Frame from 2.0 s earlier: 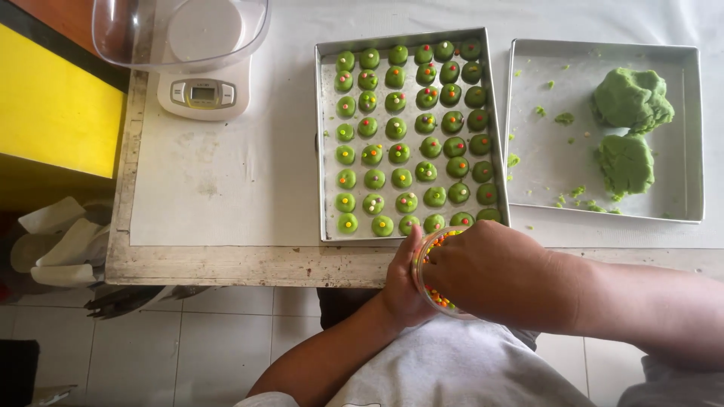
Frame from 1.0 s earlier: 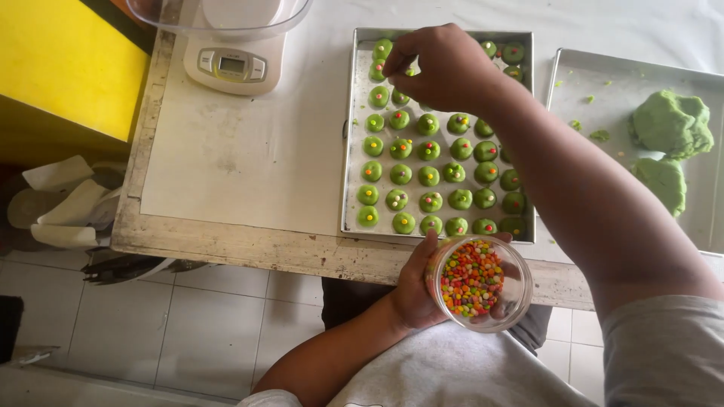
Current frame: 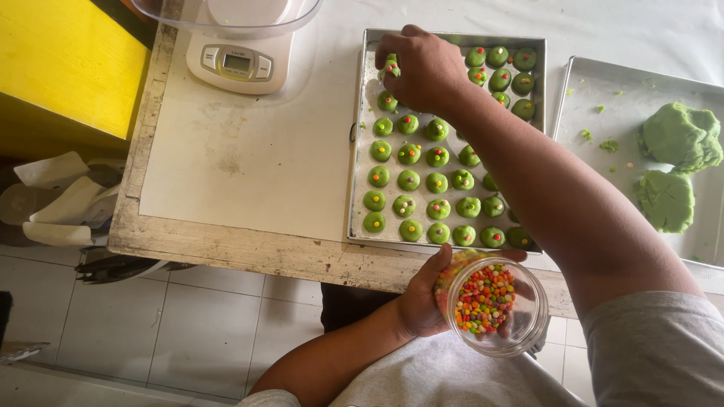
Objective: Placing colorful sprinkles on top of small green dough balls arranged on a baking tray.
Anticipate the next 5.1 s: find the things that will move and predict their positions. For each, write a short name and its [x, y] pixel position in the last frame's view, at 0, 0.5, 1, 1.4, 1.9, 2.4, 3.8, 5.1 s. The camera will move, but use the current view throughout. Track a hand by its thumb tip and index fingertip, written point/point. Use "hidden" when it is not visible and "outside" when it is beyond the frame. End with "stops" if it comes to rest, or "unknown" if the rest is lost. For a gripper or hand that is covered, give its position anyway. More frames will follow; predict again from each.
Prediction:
clear plastic jar of colorful sprinkles: [491, 302] [491, 300] [476, 294] [479, 294] [490, 351] [489, 354] [491, 344] [490, 337]
left hand: [447, 245]/[524, 259] [445, 244]/[523, 257] [448, 235]/[519, 251] [443, 236]/[508, 258] [452, 290]/[527, 304] [455, 294]/[523, 310] [457, 286]/[527, 300] [454, 274]/[526, 300]
right hand: [390, 73]/[382, 67] [463, 200]/[470, 201] [485, 305]/[480, 307] [489, 316]/[509, 312] [615, 213]/[635, 216] [514, 223]/[520, 225] [490, 204]/[502, 203] [478, 219]/[485, 212]

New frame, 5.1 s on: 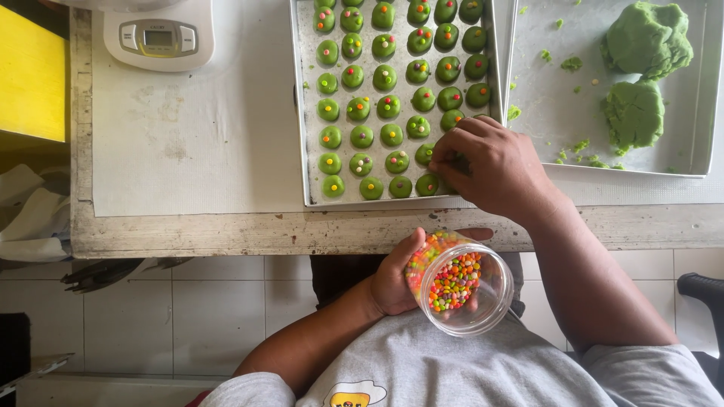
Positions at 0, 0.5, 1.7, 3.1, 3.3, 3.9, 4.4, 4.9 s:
clear plastic jar of colorful sprinkles: [458, 283] [454, 278] [447, 268] [464, 270] stops
left hand: [416, 225]/[492, 240] [426, 223]/[494, 234] [420, 210]/[488, 226] [421, 210]/[493, 234] [421, 209]/[495, 237] [421, 207]/[495, 237] [419, 206]/[496, 241] [425, 216]/[493, 229]
right hand: [436, 166]/[441, 157] [473, 303]/[462, 296] [451, 285]/[457, 283] [464, 136]/[463, 135] [463, 141]/[464, 141] [458, 148]/[464, 148] [471, 142]/[469, 141] [470, 177]/[472, 171]

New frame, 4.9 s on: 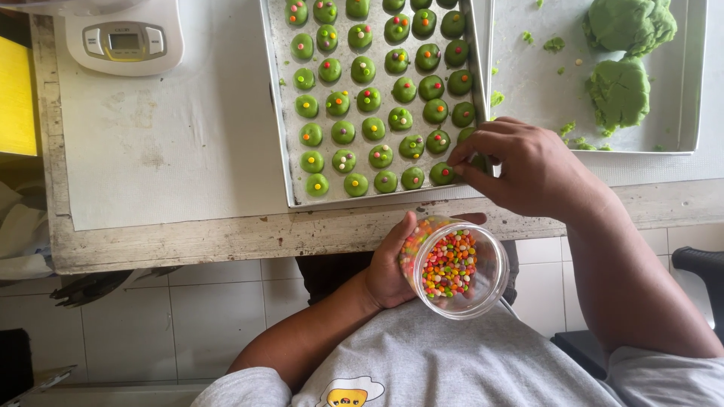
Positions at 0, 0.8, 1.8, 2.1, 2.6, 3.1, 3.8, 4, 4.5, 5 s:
clear plastic jar of colorful sprinkles: [454, 267] [449, 267] [445, 265] [452, 266] [451, 267] [444, 264] [448, 263] [440, 257] [448, 261] [449, 262]
left hand: [411, 212]/[482, 221] [406, 215]/[478, 222] [413, 211]/[478, 219] [408, 216]/[479, 221] [408, 215]/[478, 221] [405, 213]/[477, 218] [414, 214]/[481, 216] [403, 209]/[472, 209] [404, 215]/[474, 213] [405, 214]/[474, 215]
right hand: [455, 170]/[456, 164] [457, 156]/[453, 150] [444, 282]/[462, 286] [481, 139]/[484, 144] [463, 158]/[471, 157] [464, 279]/[473, 289] [464, 264]/[454, 269] [452, 262]/[457, 275] [474, 151]/[475, 153] [475, 159]/[479, 168]

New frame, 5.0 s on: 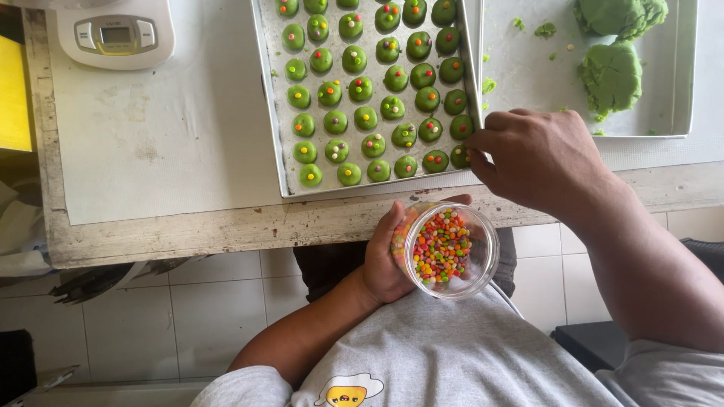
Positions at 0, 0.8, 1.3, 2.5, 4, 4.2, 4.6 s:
left hand: [399, 202]/[469, 201] [407, 204]/[472, 203] [406, 203]/[474, 203] [390, 201]/[475, 219] [393, 199]/[464, 199] [400, 203]/[472, 203] [393, 202]/[465, 205]
right hand: [469, 145]/[474, 155] [464, 258]/[461, 267] [440, 275]/[465, 269] [474, 106]/[480, 101] [450, 266]/[454, 267] [460, 251]/[448, 256] [445, 255]/[440, 256]

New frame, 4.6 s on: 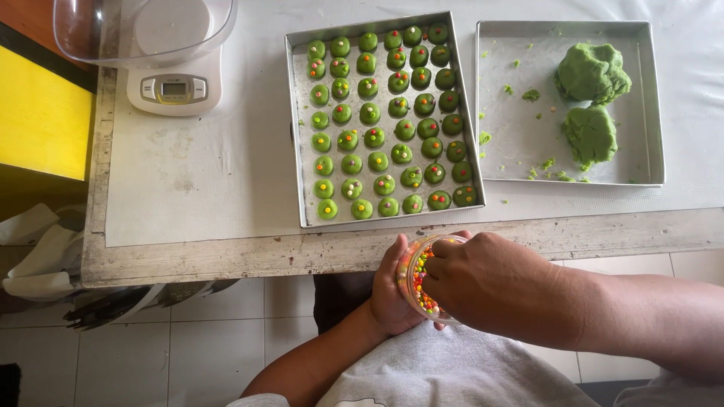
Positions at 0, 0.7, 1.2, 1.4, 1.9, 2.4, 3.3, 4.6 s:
clear plastic jar of colorful sprinkles: [438, 279] [437, 281] [444, 282] [449, 282] [451, 287] [456, 286] [452, 285] [441, 273]
left hand: [402, 233]/[468, 239] [398, 235]/[451, 249] [403, 234]/[463, 247] [406, 236]/[474, 254] [411, 239]/[476, 243] [416, 236]/[481, 241] [411, 236]/[475, 240] [405, 229]/[468, 249]
right hand: [450, 284]/[445, 285] [438, 282]/[452, 289] [451, 286]/[457, 285] [471, 256]/[467, 255] [482, 151]/[474, 151] [493, 137]/[478, 134] [454, 157]/[446, 156] [442, 277]/[444, 281]

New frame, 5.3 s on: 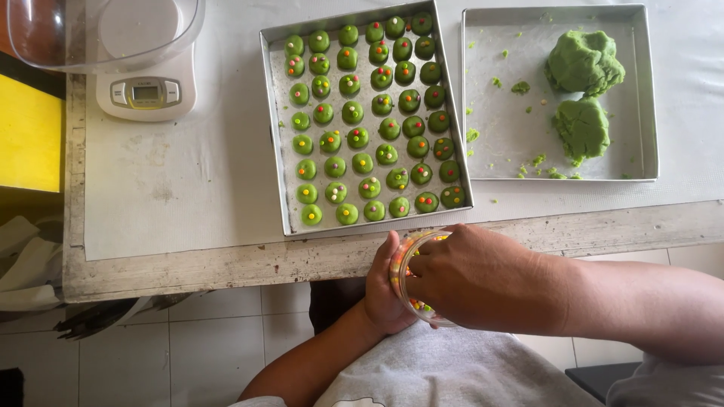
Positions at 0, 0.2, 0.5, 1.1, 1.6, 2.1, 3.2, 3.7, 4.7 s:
left hand: [394, 231]/[456, 249] [390, 230]/[458, 235] [389, 234]/[460, 232] [389, 237]/[454, 255] [391, 244]/[461, 242] [383, 231]/[461, 248] [394, 239]/[456, 258] [386, 243]/[454, 237] [387, 235]/[457, 236]
right hand: [433, 293]/[436, 289] [427, 294]/[435, 292] [440, 284]/[445, 291] [440, 290]/[440, 293] [442, 144]/[446, 139] [416, 154]/[422, 150] [431, 291]/[438, 296] [442, 125]/[441, 129] [433, 293]/[442, 290]

